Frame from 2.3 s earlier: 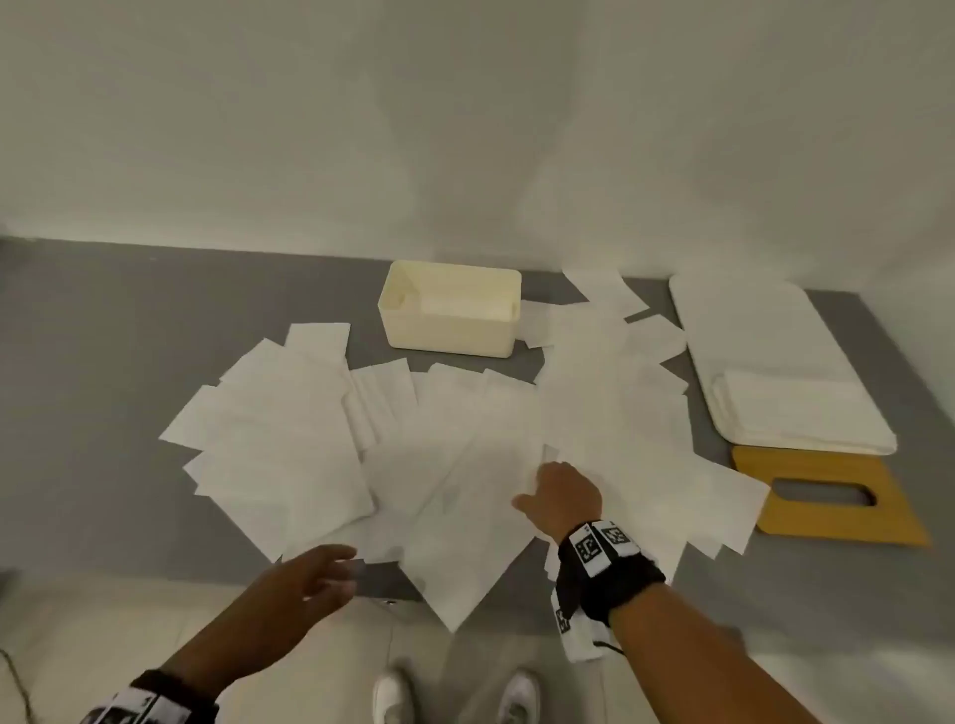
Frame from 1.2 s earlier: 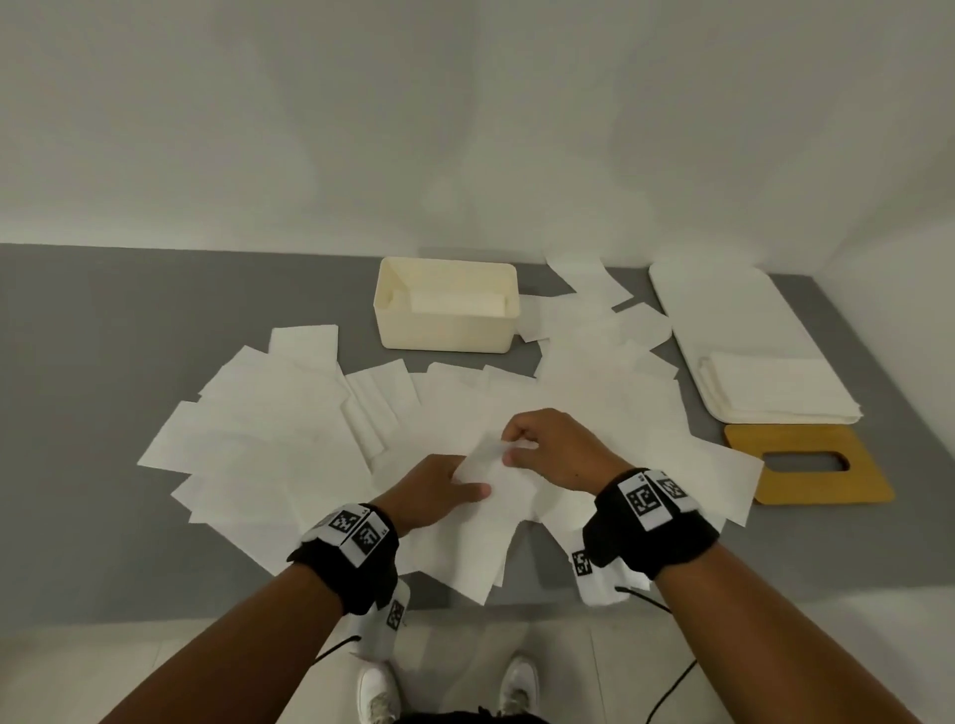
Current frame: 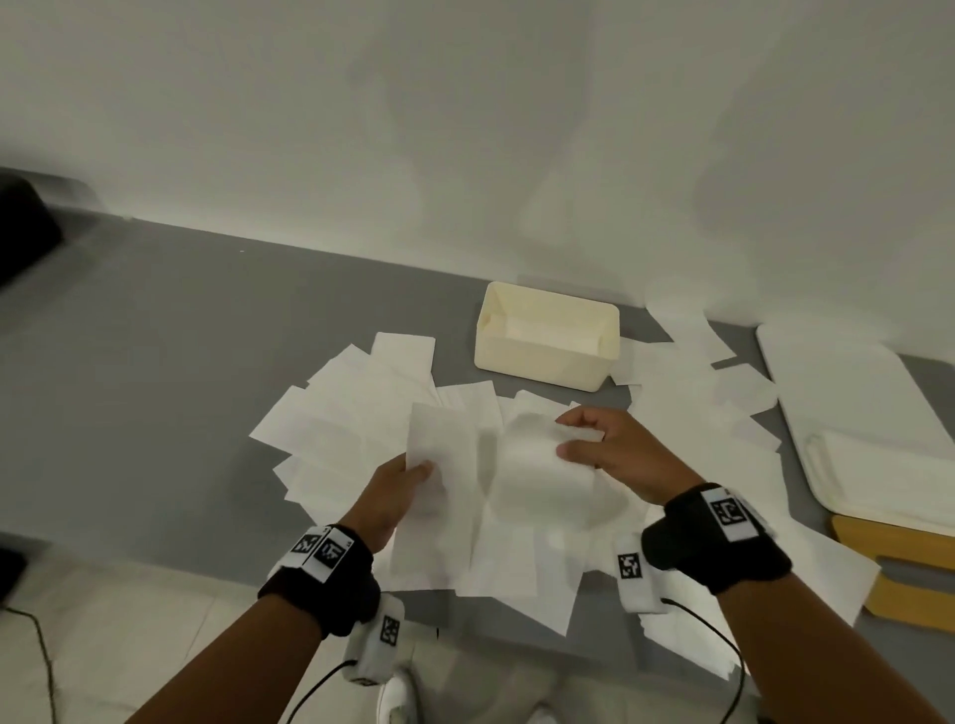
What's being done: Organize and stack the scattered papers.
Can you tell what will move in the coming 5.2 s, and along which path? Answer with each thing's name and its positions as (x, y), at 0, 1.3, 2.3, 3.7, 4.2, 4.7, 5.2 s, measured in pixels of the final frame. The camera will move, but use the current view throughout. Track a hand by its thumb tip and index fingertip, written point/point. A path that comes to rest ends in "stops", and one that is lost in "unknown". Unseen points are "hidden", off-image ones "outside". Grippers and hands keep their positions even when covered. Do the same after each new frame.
stack of white paper sheets: (439, 496) (413, 516) (425, 521) (440, 498) (408, 501) (445, 504) (493, 507)
left hand: (428, 464)/(442, 469) (398, 489)/(407, 479) (407, 494)/(416, 487) (415, 475)/(422, 466) (384, 480)/(393, 470) (421, 476)/(433, 466) (482, 467)/(490, 459)
right hand: (556, 449)/(552, 432) (502, 468)/(521, 475) (524, 481)/(544, 500) (534, 471)/(538, 476) (499, 502)/(516, 496) (533, 468)/(532, 443) (497, 461)/(508, 443)

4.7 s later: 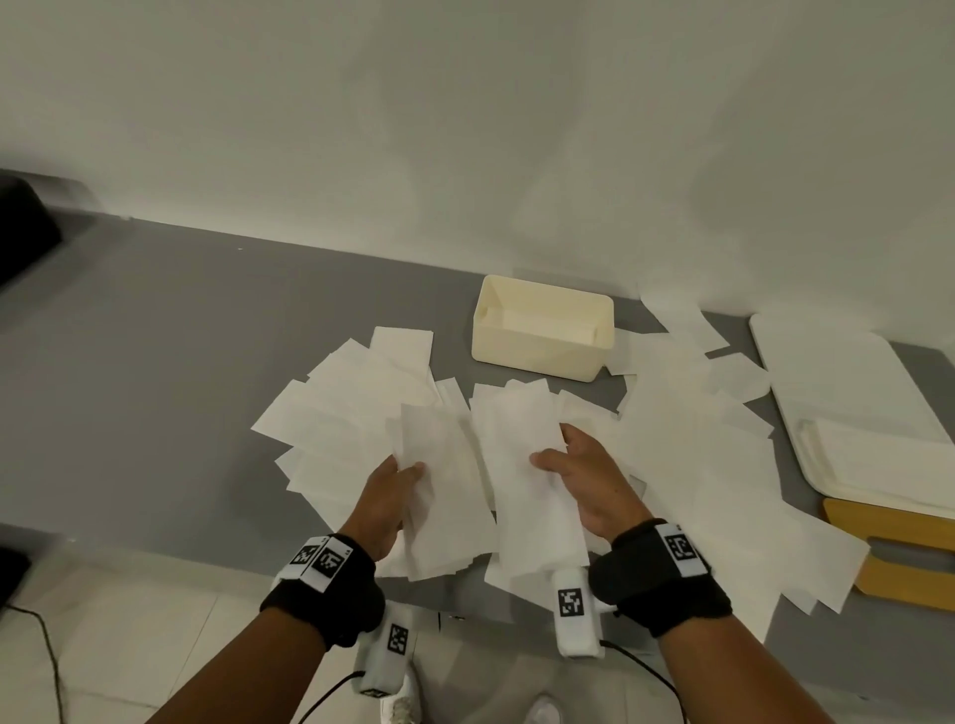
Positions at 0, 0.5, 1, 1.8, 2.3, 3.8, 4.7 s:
stack of white paper sheets: (445, 491) (492, 493) (501, 504) (445, 500) (514, 507) (543, 517) (557, 525)
left hand: (420, 465)/(433, 455) (480, 454)/(488, 447) (479, 475)/(486, 462) (431, 479)/(437, 466) (479, 475)/(488, 467) (533, 483)/(542, 485) (545, 459)/(560, 488)
right hand: (530, 453)/(528, 429) (495, 448)/(505, 430) (545, 480)/(538, 483) (553, 513)/(594, 481) (533, 479)/(527, 465) (682, 498)/(680, 502) (537, 578)/(531, 572)

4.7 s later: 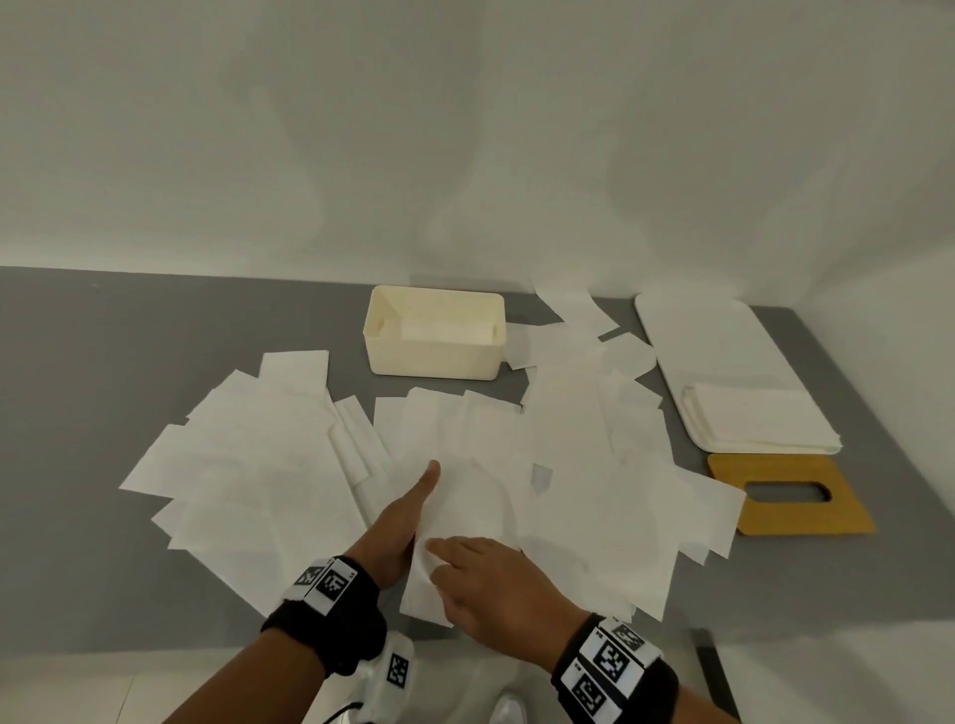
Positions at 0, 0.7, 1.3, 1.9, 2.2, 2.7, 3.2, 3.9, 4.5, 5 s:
stack of white paper sheets: (460, 530) (478, 502) (479, 498) (474, 505) (477, 490) (485, 470) (463, 477) (479, 477) stops
left hand: (441, 466)/(463, 492) (472, 467)/(475, 451) (459, 460)/(470, 460) (453, 459)/(470, 460) (460, 457)/(472, 445) (476, 452)/(478, 432) (424, 485)/(420, 461) (443, 486)/(422, 461) (435, 485)/(417, 464) (420, 492)/(415, 467)
right hand: (440, 589)/(437, 583) (503, 451)/(527, 415) (516, 459)/(523, 449) (524, 434)/(529, 429) (490, 480)/(489, 453) (496, 458)/(507, 432) (531, 480)/(517, 471) (536, 495)/(532, 470) stops

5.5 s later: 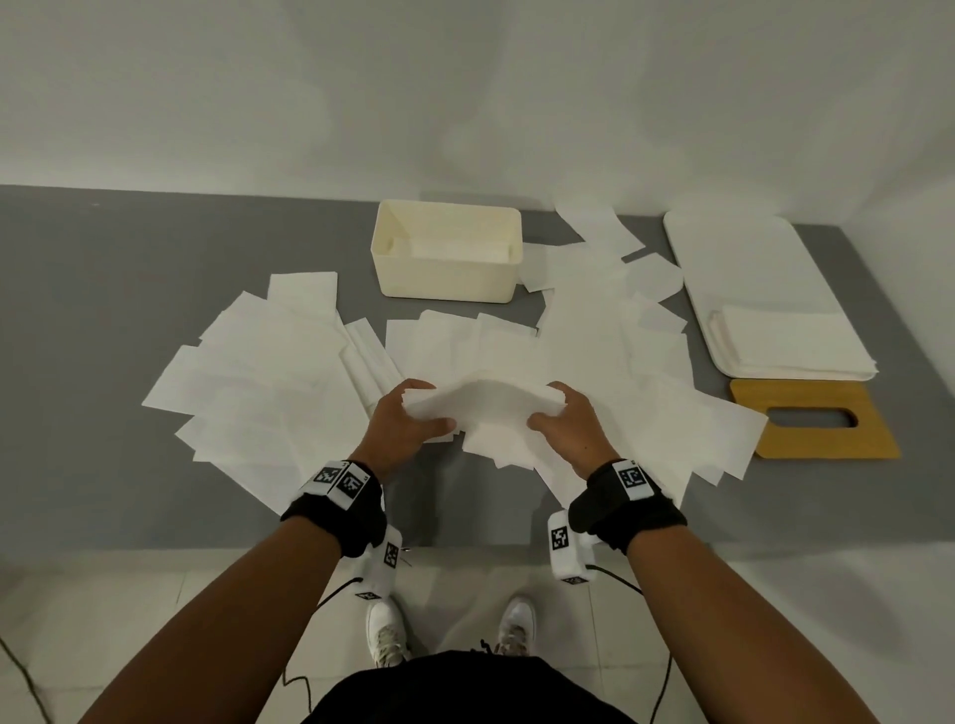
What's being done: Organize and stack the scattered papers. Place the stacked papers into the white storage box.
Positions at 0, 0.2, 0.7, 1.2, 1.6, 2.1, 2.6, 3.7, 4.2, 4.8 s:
stack of white paper sheets: (483, 402) (483, 401) (457, 314) (458, 231) (462, 254) (449, 252) stops
left hand: (454, 420)/(435, 394) (442, 415)/(430, 398) (390, 316)/(388, 301) (396, 213)/(396, 190) (413, 216)/(398, 186) (540, 410)/(534, 401) (586, 436)/(572, 397) (586, 452)/(578, 449) (594, 453)/(593, 448) (616, 462)/(606, 439)
right hand: (532, 419)/(531, 400) (535, 415)/(534, 398) (517, 310)/(515, 305) (517, 225)/(512, 223) (523, 219)/(525, 207) (668, 454)/(684, 447) (683, 447)/(692, 464) (661, 475)/(647, 461) (652, 450)/(636, 449) (668, 431)/(639, 446)

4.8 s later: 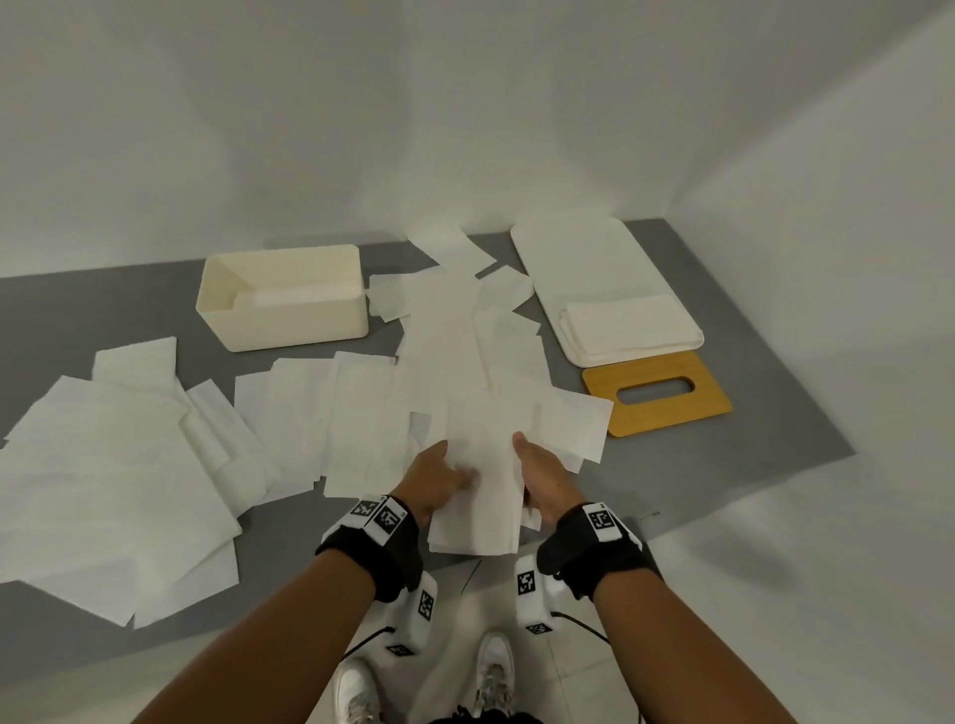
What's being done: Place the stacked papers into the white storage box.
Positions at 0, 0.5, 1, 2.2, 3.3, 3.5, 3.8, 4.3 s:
stack of white paper sheets: (480, 478) (480, 477) (483, 472) (431, 485) (432, 483) (439, 486) (446, 482) (430, 484)
left hand: (479, 473)/(471, 452) (480, 473)/(477, 455) (463, 412)/(478, 420) (414, 465)/(425, 454) (406, 436)/(433, 445) (425, 427)/(443, 437) (423, 450)/(431, 452) (416, 462)/(424, 455)
right hand: (520, 432)/(501, 451) (500, 447)/(493, 455) (495, 415)/(487, 419) (554, 401)/(557, 389) (458, 406)/(470, 392) (451, 414)/(482, 398) (475, 484)/(486, 479) (534, 419)/(534, 424)

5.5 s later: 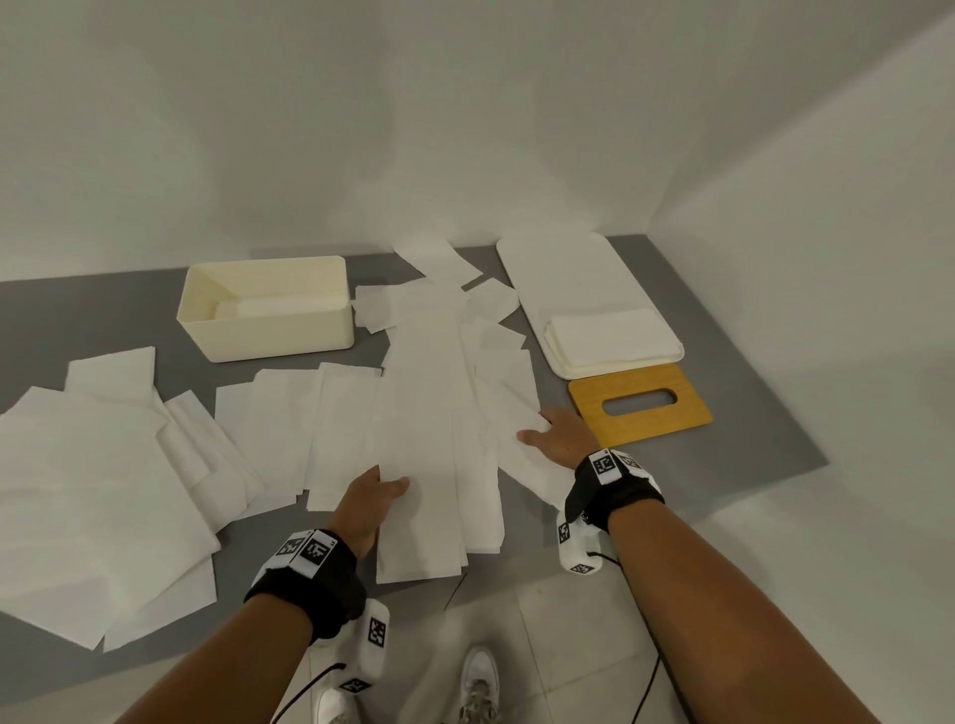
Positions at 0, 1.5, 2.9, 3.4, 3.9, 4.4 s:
stack of white paper sheets: (418, 497) (430, 495) (350, 496) (376, 493) (388, 503) (379, 500)
left hand: (407, 480)/(411, 478) (396, 474)/(407, 483) (340, 477)/(339, 469) (359, 470)/(368, 472) (362, 456)/(371, 464) (373, 482)/(379, 469)
right hand: (515, 434)/(531, 429) (470, 453)/(464, 473) (504, 450)/(503, 467) (462, 434)/(456, 426) (399, 471)/(406, 475) (383, 445)/(392, 445)

